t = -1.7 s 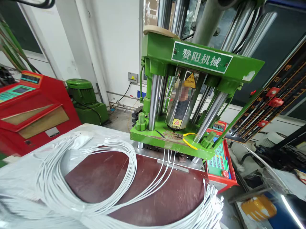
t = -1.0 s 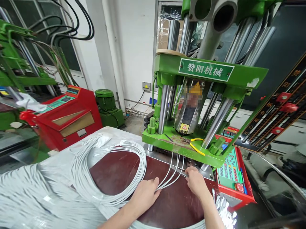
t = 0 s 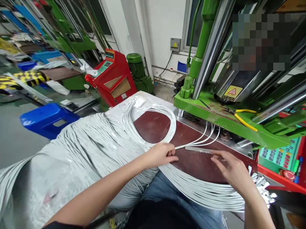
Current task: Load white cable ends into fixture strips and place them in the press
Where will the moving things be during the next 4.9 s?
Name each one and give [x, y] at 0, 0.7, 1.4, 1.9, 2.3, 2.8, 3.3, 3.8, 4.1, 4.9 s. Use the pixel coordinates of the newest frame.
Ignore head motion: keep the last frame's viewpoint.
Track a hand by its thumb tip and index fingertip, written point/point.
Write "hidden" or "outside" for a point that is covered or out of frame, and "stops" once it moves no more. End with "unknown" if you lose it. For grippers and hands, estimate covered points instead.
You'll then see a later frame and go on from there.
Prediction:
bunch of four white cables: hidden [218, 190] [207, 172] [212, 177] [210, 181] [205, 171] [225, 179] [234, 207] [248, 221] [229, 203]
left hand: [177, 160]/[172, 157] [175, 168]/[172, 171] [176, 157]/[173, 157] [171, 170]/[168, 171] [172, 170]/[169, 171] [176, 170]/[175, 165] [209, 178]/[196, 178] outside [251, 228]/outside [239, 192]/[237, 200]
right hand: [212, 158]/[211, 153] [202, 212]/[201, 202] [215, 176]/[209, 167] [223, 178]/[216, 167] [225, 184]/[213, 171] [210, 175]/[207, 170] [239, 183]/[235, 180] [237, 184]/[228, 173] [270, 187]/[231, 178] [241, 174]/[219, 170]

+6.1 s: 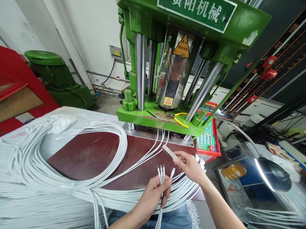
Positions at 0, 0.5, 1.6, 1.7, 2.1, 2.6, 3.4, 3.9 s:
metal fixture strip: [174, 156] [177, 163] [178, 164] stops
left hand: [173, 177]/[169, 189] [181, 179]/[173, 189] [175, 180]/[172, 188] [176, 179]/[172, 187] [178, 180]/[175, 185] [171, 176]/[173, 180] [170, 174]/[168, 182] [168, 175]/[168, 182]
right hand: [174, 159]/[172, 154] [177, 161]/[171, 155] [178, 162]/[171, 156] [177, 162]/[170, 157] [178, 163]/[172, 157] [179, 162]/[172, 158] [183, 163]/[175, 157] [181, 165]/[173, 160]

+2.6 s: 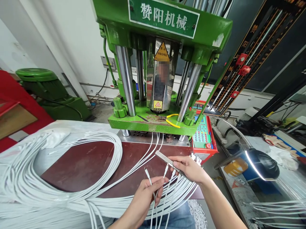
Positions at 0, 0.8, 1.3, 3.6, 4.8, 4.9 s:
metal fixture strip: [172, 163] [173, 162] [172, 164] [156, 160] stops
metal fixture strip: hidden hidden hidden [159, 133] [154, 133] [154, 143]
bunch of four white cables: [150, 154] [150, 154] [150, 154] [156, 149] [158, 154] [158, 166]
bunch of four white cables: [160, 192] [164, 188] [164, 190] [157, 182] stops
white plastic molding runner: hidden hidden hidden hidden [154, 134] [154, 145]
left hand: [165, 177]/[169, 181] [163, 174]/[162, 183] [162, 177]/[162, 183] [160, 134]/[163, 137] [157, 154]/[167, 161] [150, 157]/[161, 165]
right hand: [172, 162]/[166, 159] [176, 162]/[169, 158] [174, 165]/[167, 161] [166, 130]/[166, 131] [166, 122]/[164, 129] [171, 131]/[167, 140]

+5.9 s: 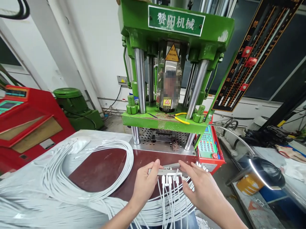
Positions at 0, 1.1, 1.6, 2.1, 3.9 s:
metal fixture strip: [170, 166] [170, 166] [170, 166] [170, 166] [168, 155]
metal fixture strip: [168, 172] [186, 182] [181, 163] [171, 151] [156, 151]
bunch of four white cables: [172, 202] [184, 207] [186, 195] [129, 170] hidden
bunch of four white cables: [165, 187] [165, 187] [165, 187] [165, 187] [170, 178]
left hand: [161, 159]/[163, 170] [175, 166]/[176, 179] [190, 191]/[194, 202] [142, 169]/[153, 179] [174, 192]/[178, 200]
right hand: [187, 179]/[179, 162] [224, 208]/[225, 204] [182, 166]/[184, 172] [172, 151]/[175, 156] [171, 156]/[170, 154]

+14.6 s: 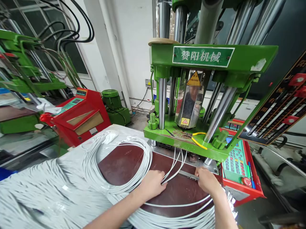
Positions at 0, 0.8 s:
metal fixture strip: [191, 176] [178, 179]
bunch of four white cables: [173, 169] [165, 155]
left hand: [165, 181]/[161, 181] [156, 193]/[152, 191]
right hand: [204, 181]/[196, 176] [186, 179]/[184, 173]

